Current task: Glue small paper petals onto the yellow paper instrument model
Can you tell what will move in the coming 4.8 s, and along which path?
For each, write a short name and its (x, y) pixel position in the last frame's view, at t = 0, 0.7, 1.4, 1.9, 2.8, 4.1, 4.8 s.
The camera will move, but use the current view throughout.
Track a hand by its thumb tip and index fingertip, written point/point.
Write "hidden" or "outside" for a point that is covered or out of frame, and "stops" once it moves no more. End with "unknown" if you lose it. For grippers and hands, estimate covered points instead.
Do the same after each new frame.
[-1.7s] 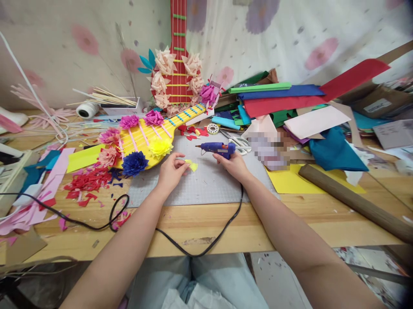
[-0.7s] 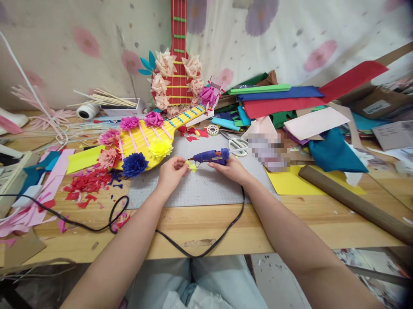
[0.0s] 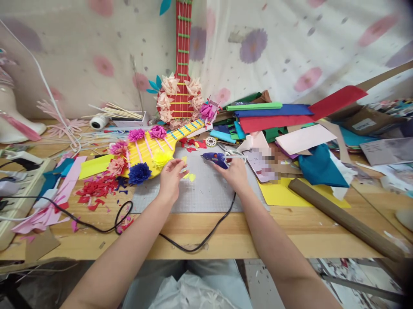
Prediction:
small yellow paper petal: (184, 160) (180, 142) (165, 138) (162, 144) (160, 146) hidden hidden
left hand: (186, 161)/(181, 162) (181, 148)/(178, 147) (161, 152)/(164, 143) (160, 153)/(163, 145) (157, 154)/(161, 143) (155, 146)/(156, 135) (184, 179)/(185, 168)
right hand: (215, 164)/(225, 162) (182, 144)/(185, 146) (175, 143)/(174, 142) (169, 149)/(167, 146) (165, 150)/(164, 151) (185, 164)/(185, 164) (190, 172)/(189, 168)

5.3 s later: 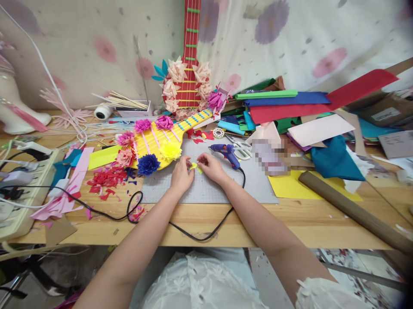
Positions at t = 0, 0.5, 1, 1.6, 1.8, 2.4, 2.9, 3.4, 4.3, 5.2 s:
small yellow paper petal: (194, 166) (193, 165) (202, 159) (202, 160) stops
left hand: (193, 169)/(192, 159) (192, 167)/(193, 159) (133, 126)/(111, 110) (202, 163)/(195, 153) (201, 162)/(195, 156) (197, 161)/(193, 159) stops
right hand: (200, 164)/(197, 161) (199, 164)/(197, 159) (204, 159)/(204, 155) (202, 160)/(205, 155) (201, 162)/(203, 158) (236, 164)/(240, 162) (221, 155)/(223, 155) (218, 162)/(221, 165) (218, 162)/(220, 163) (223, 153)/(225, 157)

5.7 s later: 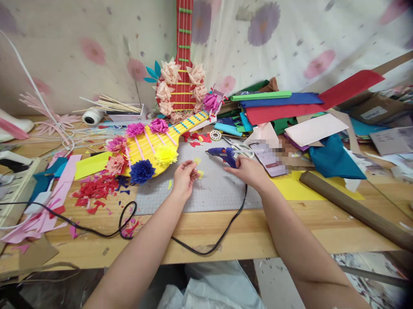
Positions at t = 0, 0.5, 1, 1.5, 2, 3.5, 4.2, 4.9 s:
small yellow paper petal: (197, 160) (191, 159) (196, 155) (172, 166) (171, 165) hidden hidden hidden
left hand: (197, 162)/(191, 162) (189, 162)/(185, 161) (193, 164)/(184, 161) (115, 148)/(95, 138) (129, 152)/(116, 141) (134, 155)/(126, 135) (90, 155)/(83, 154) (102, 158)/(99, 157)
right hand: (224, 168)/(235, 168) (190, 161)/(194, 159) (197, 153)/(200, 153) (169, 171)/(179, 163) (168, 166)/(178, 158) (185, 159)/(188, 155) (177, 149)/(177, 145) (169, 149)/(170, 146)

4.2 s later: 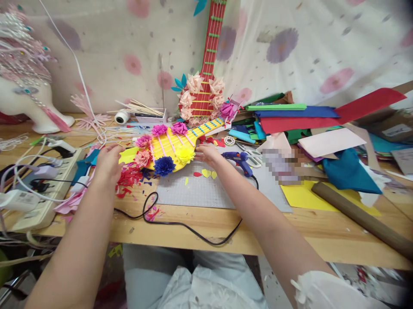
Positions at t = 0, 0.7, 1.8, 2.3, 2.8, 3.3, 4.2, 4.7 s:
yellow paper instrument with flowers: (171, 147) (169, 145) (178, 128) (175, 130) (155, 144) (149, 141) stops
folded red paper strip: hidden hidden hidden hidden hidden hidden (201, 133) (193, 150)
left hand: (126, 147)/(121, 146) (134, 151)/(132, 150) unknown
right hand: (195, 150)/(196, 146) (189, 149)/(189, 146) (198, 133)/(198, 128) (196, 135)/(196, 129) (178, 141)/(176, 131) (169, 130)/(166, 126) (205, 133)/(202, 129) (199, 150)/(201, 147)

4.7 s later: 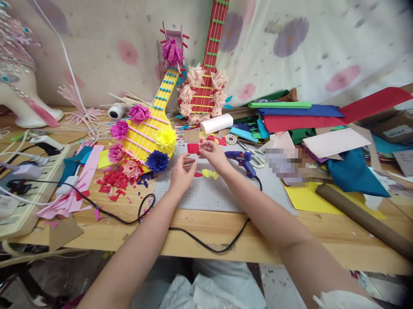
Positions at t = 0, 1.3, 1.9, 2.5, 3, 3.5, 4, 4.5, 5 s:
folded red paper strip: (193, 149) (200, 162) (197, 161) (196, 163) (192, 161) (191, 163) (191, 162) (192, 158) (194, 160)
white-handled scissors: (254, 155) (254, 155) (254, 155) (254, 155) (254, 155) (256, 154) (250, 164) (241, 181) (230, 171)
left hand: (196, 163)/(191, 155) (194, 161)/(195, 163) (195, 162)/(190, 158) (193, 163)/(188, 158) (191, 161)/(189, 159) (192, 158)/(190, 158) (193, 160)/(191, 154) (196, 164)/(191, 148) (197, 169)/(195, 148)
right hand: (200, 149)/(202, 145) (200, 170)/(199, 156) (197, 167)/(200, 156) (201, 171)/(204, 160) (250, 168)/(254, 164) (253, 157)/(256, 154) unknown

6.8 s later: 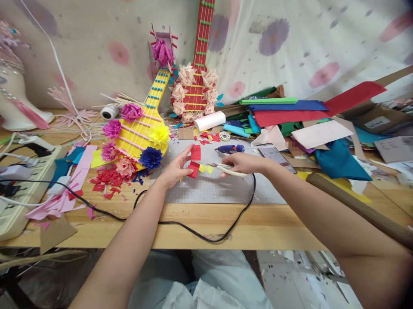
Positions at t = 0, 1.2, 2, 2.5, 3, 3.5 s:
folded red paper strip: (196, 154) (190, 121) (192, 156) (192, 162) (195, 160) (194, 163)
small red paper offcut: (193, 170) (193, 121) (190, 136) stops
white-handled scissors: (221, 167) hidden (249, 153) stops
left hand: (197, 172)/(195, 144) (195, 134)/(192, 112) (193, 156)/(193, 151) (195, 166)/(196, 151) (194, 161)/(191, 158) (195, 155)/(193, 160)

